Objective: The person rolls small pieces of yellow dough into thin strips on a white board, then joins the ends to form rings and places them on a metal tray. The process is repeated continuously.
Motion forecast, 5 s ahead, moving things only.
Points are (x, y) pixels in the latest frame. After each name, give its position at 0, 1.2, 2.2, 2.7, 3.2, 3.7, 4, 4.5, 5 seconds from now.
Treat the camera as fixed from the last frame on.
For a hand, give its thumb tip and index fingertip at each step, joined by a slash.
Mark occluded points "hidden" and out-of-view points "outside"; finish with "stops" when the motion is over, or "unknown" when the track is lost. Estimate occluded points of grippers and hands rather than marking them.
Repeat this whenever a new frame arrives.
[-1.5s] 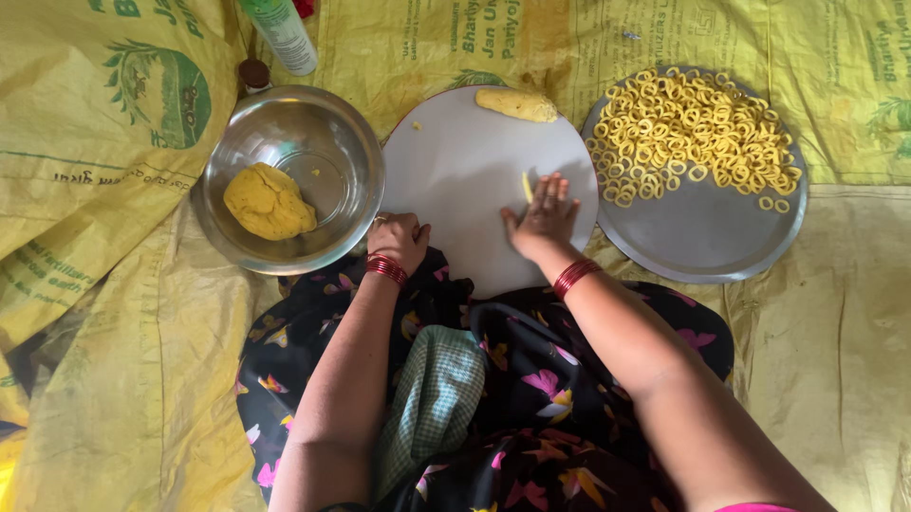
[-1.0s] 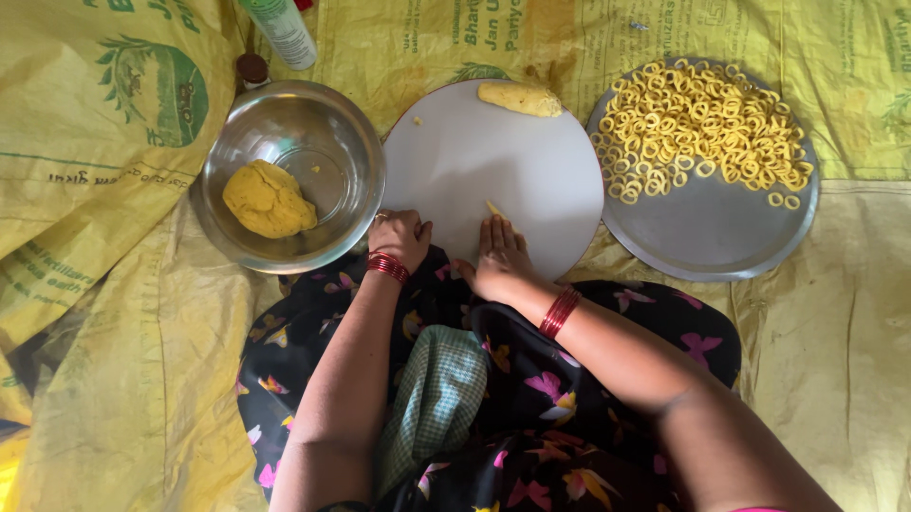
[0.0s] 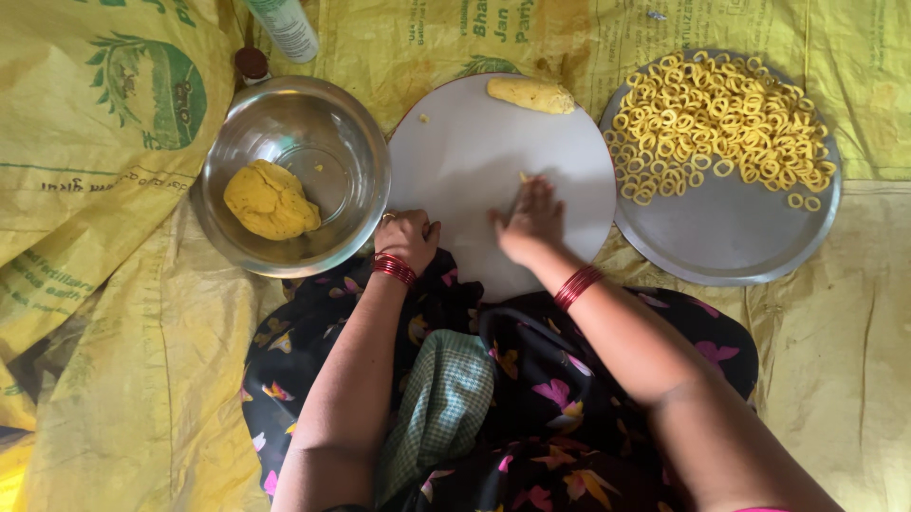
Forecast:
thin yellow dough strip: (524, 178) hidden (529, 164) (513, 199) (534, 164) (511, 203) (512, 194) (511, 188) (511, 176)
right hand: (489, 206)/(533, 172) (479, 203)/(491, 186) (496, 204)/(526, 159) (457, 280)/(476, 227) (504, 202)/(545, 163) (458, 265)/(485, 216) (471, 245)/(506, 204) (471, 248)/(500, 204) (490, 208)/(524, 167)

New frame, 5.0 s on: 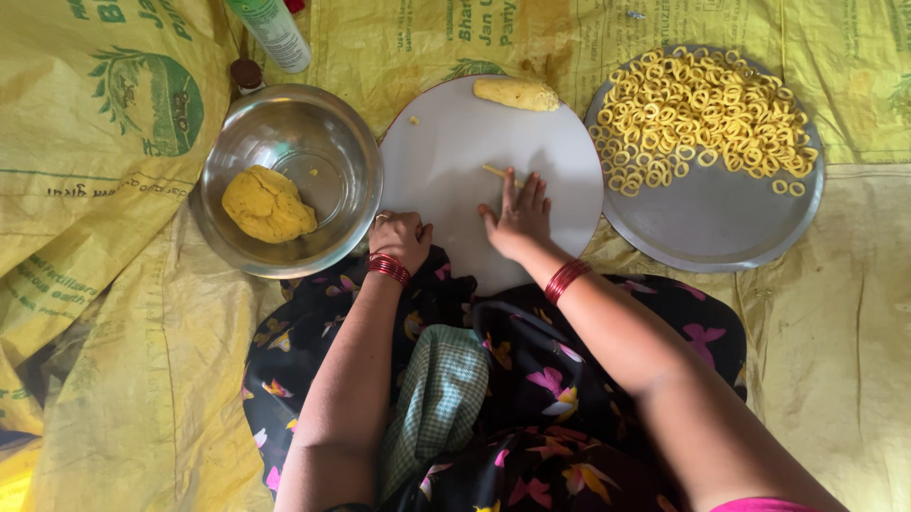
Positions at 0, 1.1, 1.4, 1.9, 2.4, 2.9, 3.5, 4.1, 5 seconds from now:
thin yellow dough strip: (501, 174) (503, 193) (504, 204) (501, 203) (512, 197) (505, 189) (503, 205) (517, 217) (523, 199)
right hand: (481, 206)/(513, 164) (462, 241)/(484, 194) (453, 246)/(475, 198) (460, 249)/(477, 200) (528, 211)/(521, 173) (514, 204)/(509, 197) (518, 225)/(518, 219) (540, 204)/(550, 191) (472, 253)/(502, 205)

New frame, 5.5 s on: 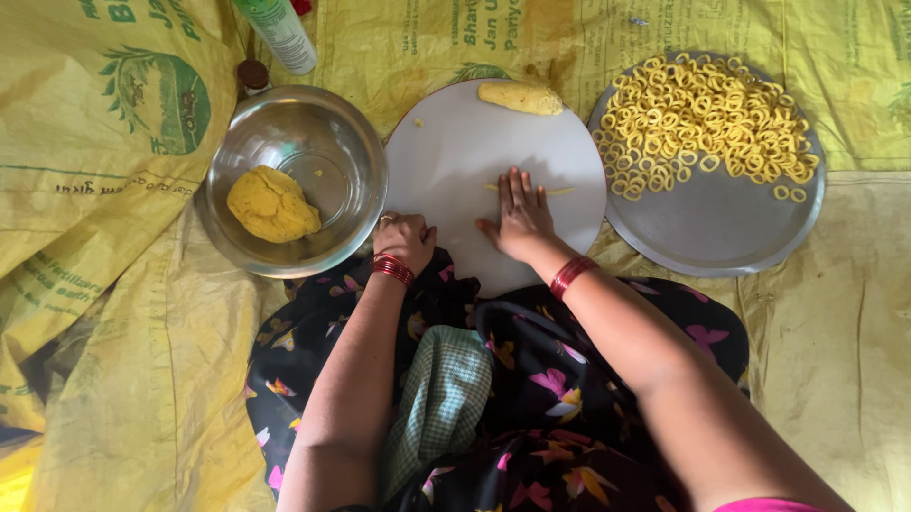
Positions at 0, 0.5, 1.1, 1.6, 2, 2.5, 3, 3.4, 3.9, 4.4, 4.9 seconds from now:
thin yellow dough strip: (530, 189) (527, 190) (521, 222) (522, 212) (523, 209) (513, 220) (516, 186) (512, 226) (512, 201) (519, 221) (517, 215)
left hand: (434, 231)/(420, 238) (434, 232)/(420, 240) (434, 231)/(420, 237) (434, 231)/(420, 238) (434, 230)/(420, 236) (435, 230)/(423, 235) (435, 230)/(424, 233) (437, 229)/(426, 232) (436, 232)/(425, 234) (425, 231)/(418, 229) (415, 238)/(402, 228)
right hand: (475, 219)/(504, 170) (472, 220)/(500, 173) (465, 272)/(492, 226) (467, 267)/(480, 216) (462, 255)/(474, 205) (459, 277)/(472, 226) (455, 234)/(462, 184) (451, 284)/(459, 233) (446, 240)/(451, 198) (453, 250)/(453, 210) (458, 268)/(470, 227)

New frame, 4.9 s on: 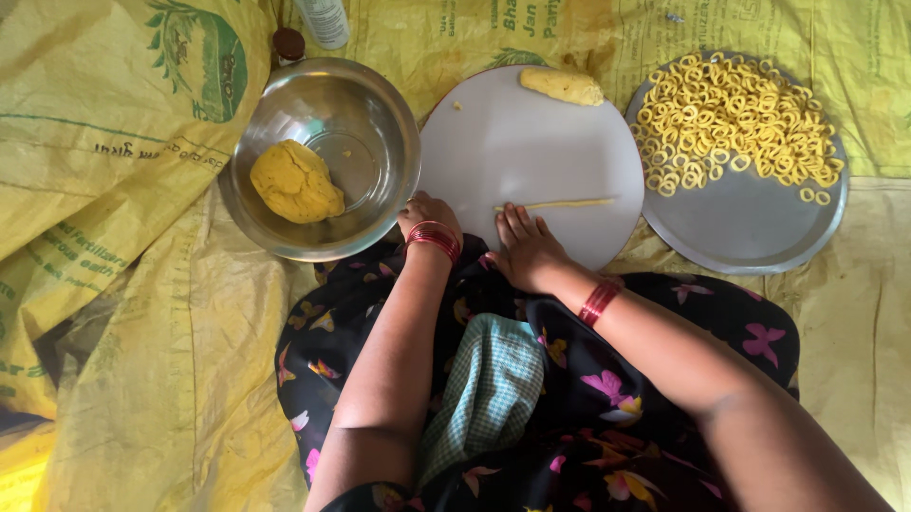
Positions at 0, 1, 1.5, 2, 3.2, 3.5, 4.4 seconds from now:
thin yellow dough strip: (554, 203) (518, 210) (521, 213) (528, 198) (515, 210) (524, 215) (524, 215)
left hand: (446, 222)/(431, 211) (438, 231)/(426, 229) (437, 231)/(426, 233) (440, 228)/(428, 231) (440, 227)/(424, 220) (442, 223)/(422, 214) (445, 226)/(423, 212)
right hand: (490, 255)/(502, 214) (487, 262)/(495, 217) (492, 262)/(506, 216) (492, 253)/(497, 202) (507, 256)/(530, 218) (507, 275)/(526, 233) (507, 282)/(526, 237)

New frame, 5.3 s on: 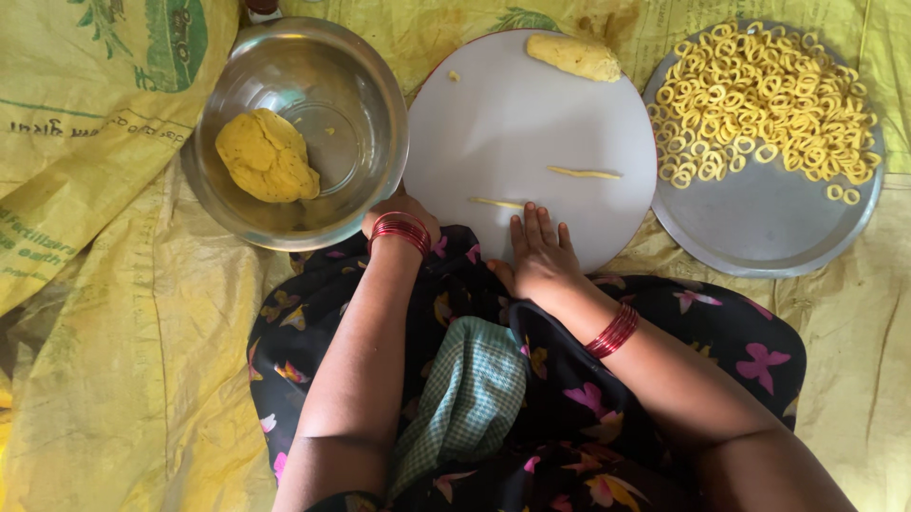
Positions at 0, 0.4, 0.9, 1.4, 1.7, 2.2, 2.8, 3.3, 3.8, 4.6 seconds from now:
thin yellow dough strip: (507, 205) (508, 184) (510, 213) (507, 213) (510, 200) (517, 205) (514, 218) (514, 200) (517, 196) (525, 199)
right hand: (491, 265)/(519, 216) (493, 211)/(521, 166) (495, 270)/(518, 228) (491, 262)/(518, 216) (493, 236)/(522, 192) (476, 251)/(503, 199) (477, 277)/(505, 228) (496, 242)/(529, 195) (495, 235)/(523, 189) (495, 240)/(520, 190)

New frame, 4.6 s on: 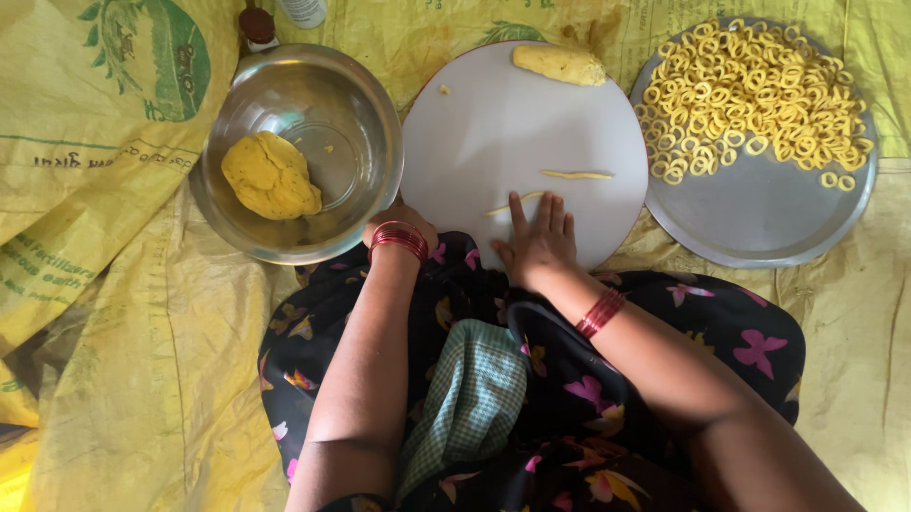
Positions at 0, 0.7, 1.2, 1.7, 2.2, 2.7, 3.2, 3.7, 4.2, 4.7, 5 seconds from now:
thin yellow dough strip: (521, 201) (521, 217) (525, 215) (522, 220) (524, 204) (516, 220) (516, 219) (514, 213) (517, 204) (512, 216) (514, 221)
right hand: (494, 243)/(516, 192) (494, 274)/(514, 223) (486, 274)/(495, 221) (493, 279)/(497, 226) (481, 247)/(491, 194) (486, 282)/(482, 231) (485, 287)/(475, 234) (478, 260)/(470, 218) (475, 251)/(463, 204) (545, 241)/(546, 216) (553, 223)/(551, 207)

